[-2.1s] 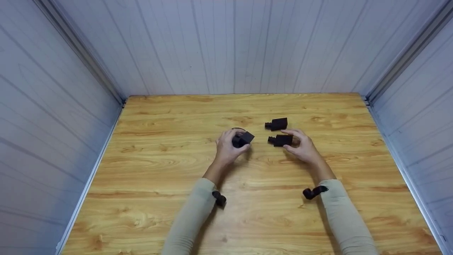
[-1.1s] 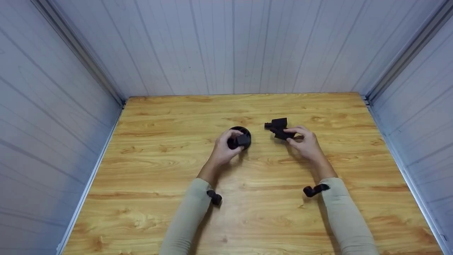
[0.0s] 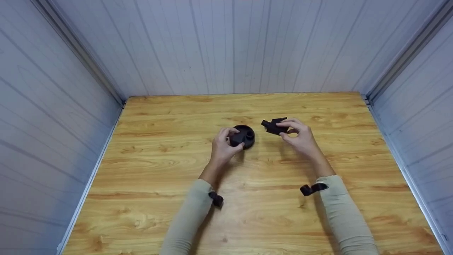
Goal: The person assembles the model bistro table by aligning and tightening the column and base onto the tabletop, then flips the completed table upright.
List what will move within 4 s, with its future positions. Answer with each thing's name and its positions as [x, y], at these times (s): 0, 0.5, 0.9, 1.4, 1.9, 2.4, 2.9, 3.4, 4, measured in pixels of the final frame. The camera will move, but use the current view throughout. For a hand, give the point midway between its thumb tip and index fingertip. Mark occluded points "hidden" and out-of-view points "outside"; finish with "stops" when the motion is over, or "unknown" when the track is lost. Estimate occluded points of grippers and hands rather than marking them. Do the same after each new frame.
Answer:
black square leg with threaded tip: [275, 127] [271, 126] [264, 124] [262, 126] [259, 129] [256, 134] stops
left hand: [238, 136] [233, 134] [230, 135] stops
right hand: [276, 128] [272, 125] [265, 124] [261, 121] [255, 124] [250, 129] [249, 130] [247, 132] [250, 135]

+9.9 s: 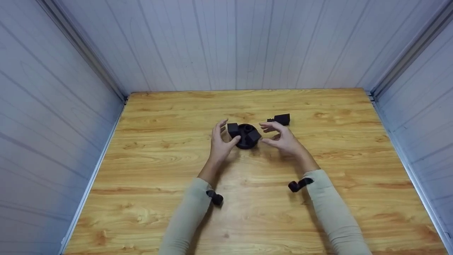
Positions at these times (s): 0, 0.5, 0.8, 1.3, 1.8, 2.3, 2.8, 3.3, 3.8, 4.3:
black square leg with threaded tip: [234, 130] [234, 129] [233, 126] [233, 127] [235, 125] [238, 125] [238, 124] [240, 122] stops
black square leg with threaded tip: [253, 136] [253, 136] [246, 139] [245, 140] [243, 138] [238, 140] [237, 140] [233, 135] [233, 135] [230, 131]
black square leg with threaded tip: [280, 120] [280, 120] [280, 120] [280, 121] [280, 121] [279, 119] [280, 118] [276, 121] [274, 119] [266, 122]
right hand: [259, 131] [273, 127] [276, 127] [279, 117] [278, 118] [278, 121] [280, 120] [277, 123] [275, 121] [268, 124]

